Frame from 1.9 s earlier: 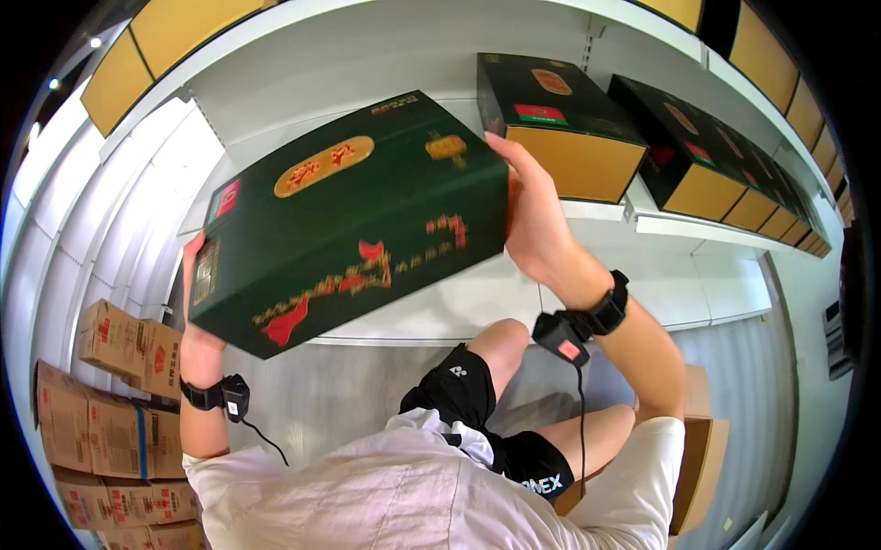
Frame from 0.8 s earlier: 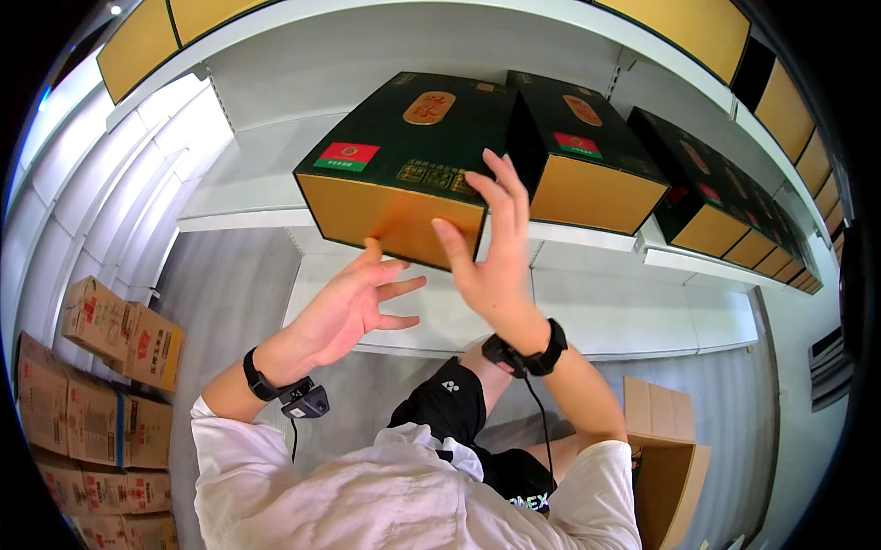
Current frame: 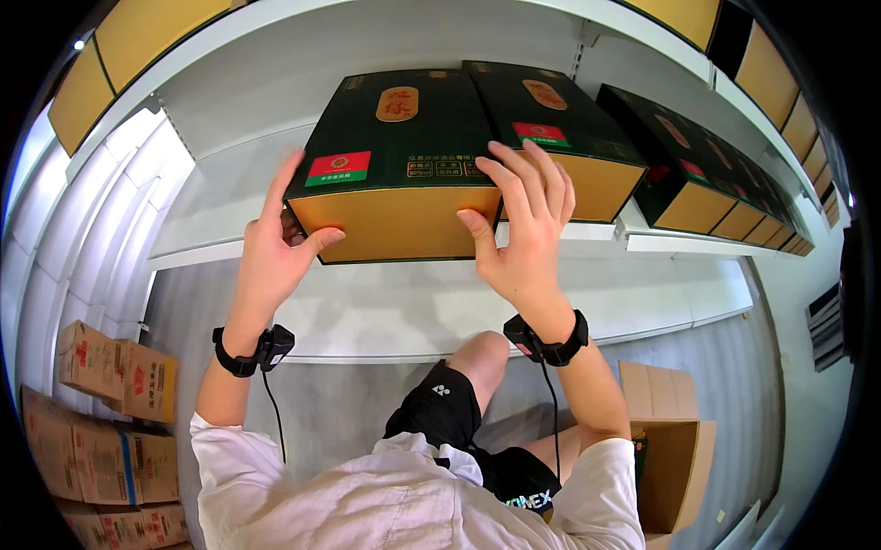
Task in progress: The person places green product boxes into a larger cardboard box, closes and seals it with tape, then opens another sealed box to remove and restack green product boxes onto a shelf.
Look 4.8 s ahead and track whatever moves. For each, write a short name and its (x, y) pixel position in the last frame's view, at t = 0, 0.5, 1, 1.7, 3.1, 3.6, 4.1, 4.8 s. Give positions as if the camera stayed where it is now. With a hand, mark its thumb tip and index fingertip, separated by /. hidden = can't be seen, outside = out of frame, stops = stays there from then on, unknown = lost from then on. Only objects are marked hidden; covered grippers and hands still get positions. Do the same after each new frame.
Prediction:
green and gold product box: (395, 165) (408, 145) (408, 141) (397, 143) (343, 139) (343, 139) (343, 139) hidden
large cardboard carton with loose flaps: (663, 461) (663, 461) (663, 461) (663, 461) (663, 461) (663, 461) (653, 452) (644, 460)
left hand: (342, 230)/(303, 151) (360, 194)/(330, 132) (361, 187)/(330, 127) (353, 184)/(328, 125) (486, 276)/(500, 213) (600, 390)/(624, 379) (592, 414)/(606, 417) (594, 407)/(600, 410)
right hand: (468, 209)/(483, 165) (479, 169)/(489, 134) (566, 171)/(649, 138) (607, 175)/(652, 160) (692, 313)/(711, 302) (619, 472)/(623, 473) (584, 496)/(594, 490) (581, 490)/(590, 492)

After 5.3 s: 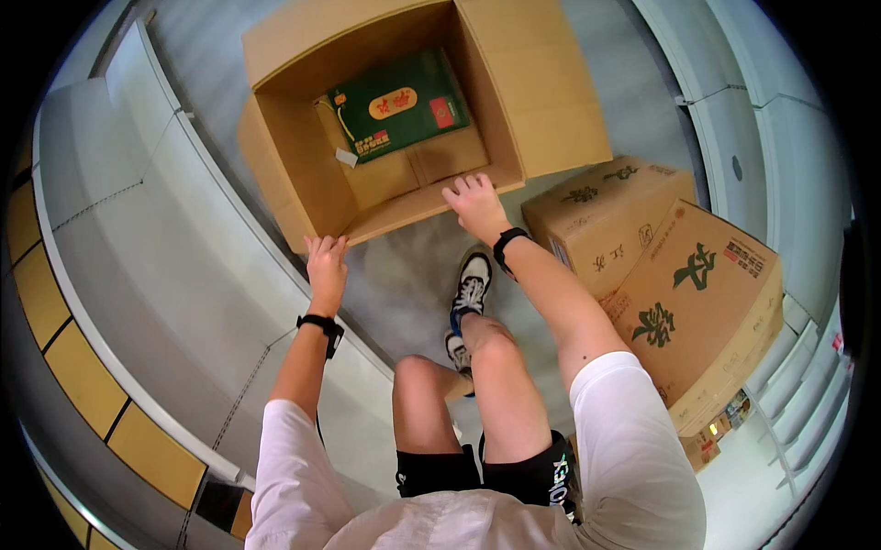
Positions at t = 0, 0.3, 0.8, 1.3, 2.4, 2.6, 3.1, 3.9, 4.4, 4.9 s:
large cardboard carton with loose flaps: (399, 117) (400, 143) (412, 136) (400, 144) (405, 143) (413, 142) (426, 144) (389, 116) (406, 116) (410, 129)
left hand: (344, 247)/(346, 236) (353, 258)/(336, 232) (303, 261)/(324, 273) (255, 315)/(282, 290) (357, 231)/(353, 226) (354, 250)/(346, 245) (367, 274)/(360, 271) (303, 212)/(315, 215) (316, 168)/(324, 174) (252, 71)/(268, 87)
right hand: (460, 207)/(454, 194) (462, 242)/(462, 200) (570, 235)/(572, 216) (598, 129)/(631, 122) (428, 199)/(427, 167) (413, 204)/(410, 173) (427, 208)/(421, 179) (460, 93)/(465, 66) (447, 192)/(455, 164) (423, 194)/(433, 162)

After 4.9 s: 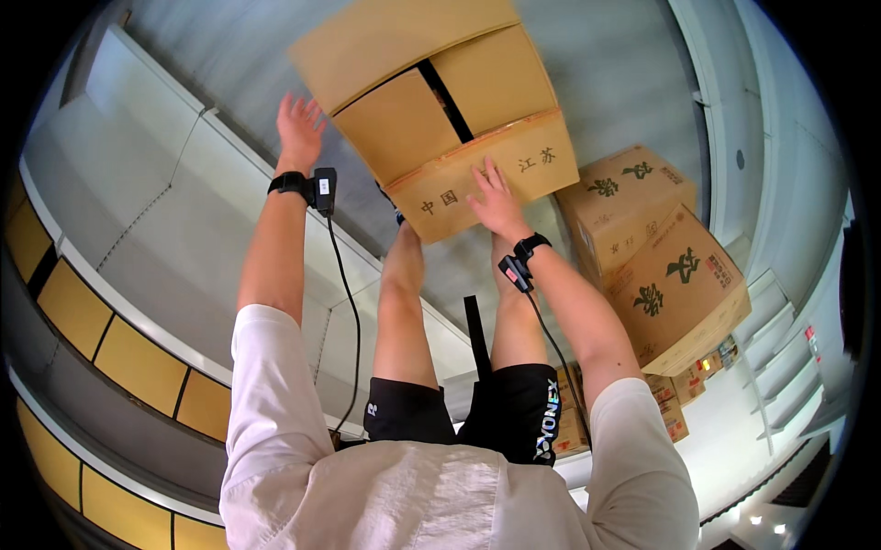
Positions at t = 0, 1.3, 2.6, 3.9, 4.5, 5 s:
large cardboard carton with loose flaps: (447, 124) (456, 140) (474, 139) (478, 140) (474, 147) (467, 141)
left hand: (288, 96)/(302, 99) (352, 128)/(324, 110) (378, 149)/(350, 126) (336, 121)/(346, 128) (338, 117)/(360, 118) (326, 134)/(339, 130)
right hand: (469, 198)/(475, 167) (549, 165)/(564, 167) (561, 100)/(594, 109) (562, 70)/(592, 83) (591, 111)/(600, 118) (602, 119)/(593, 126)

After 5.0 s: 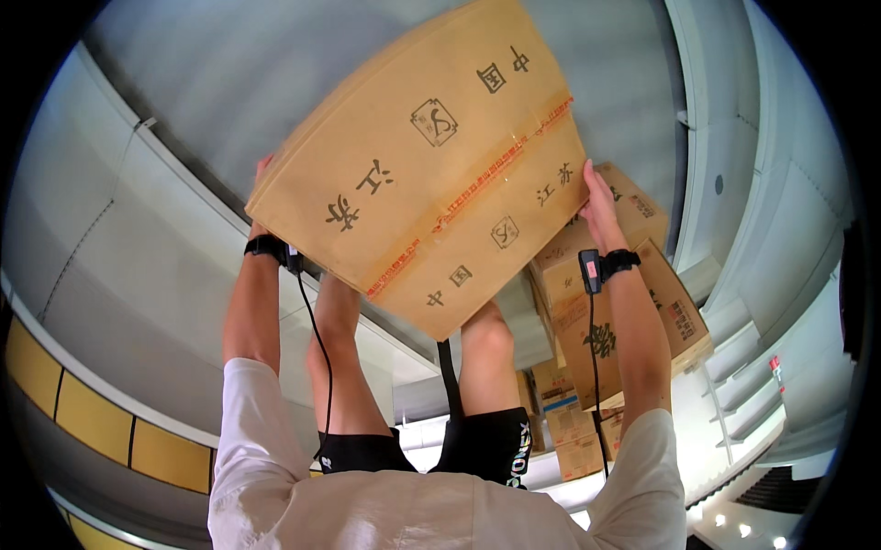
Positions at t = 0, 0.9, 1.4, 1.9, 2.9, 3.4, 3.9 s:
large cardboard carton with loose flaps: (429, 179) (358, 381) hidden outside (431, 545) (453, 532) outside
left hand: (268, 163)/(284, 157) (86, 439)/(72, 351) (181, 508)/(127, 467) (327, 513)/(289, 495) (515, 443)/(493, 430) (531, 460)/(521, 446) (524, 506)/(518, 495)
right hand: (587, 161)/(574, 164) (837, 222)/(809, 196) unknown

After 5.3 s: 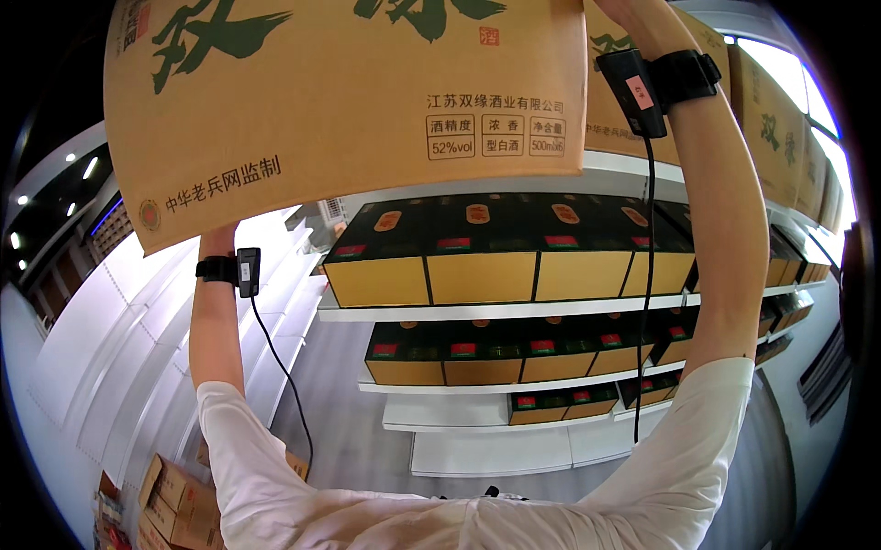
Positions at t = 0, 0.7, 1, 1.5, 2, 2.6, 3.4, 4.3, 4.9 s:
large cardboard carton with loose flaps: (344, 96) (379, 115) (384, 115) (367, 115) (391, 108) (396, 104) (396, 102) (363, 103) (363, 103)
left hand: (239, 156)/(249, 153) (263, 149)/(276, 147) (246, 140)/(258, 133) (255, 177)/(246, 153) (283, 167)/(268, 146) (302, 162)/(286, 140) (310, 160)/(293, 136) (418, 187)/(408, 152) (664, 427)/(677, 411)
right hand: outside outside (497, 1)/outside (515, 144)/(559, 100) (505, 145)/(547, 103) (507, 142)/(543, 105) (505, 142)/(528, 105) (580, 246)/(603, 205) (691, 495)/(701, 491)

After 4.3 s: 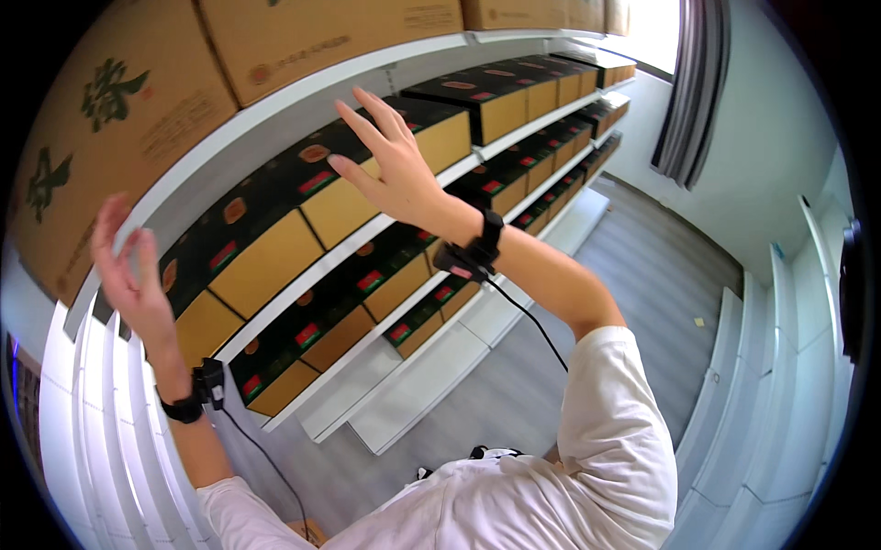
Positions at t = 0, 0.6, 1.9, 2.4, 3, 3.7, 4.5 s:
left hand: (141, 231)/(114, 202) (540, 269)/(543, 248) (489, 43)/(480, 11) (476, 48)/(471, 13) (482, 47)/(475, 13) (543, 416)/(521, 437) (636, 473)/(639, 484)
right hand: (338, 165)/(343, 106) (611, 307)/(617, 297) (535, 34)/(548, 18) (531, 35)/(546, 20) (532, 36)/(546, 22) (513, 345)/(496, 350) (547, 499)/(539, 507)

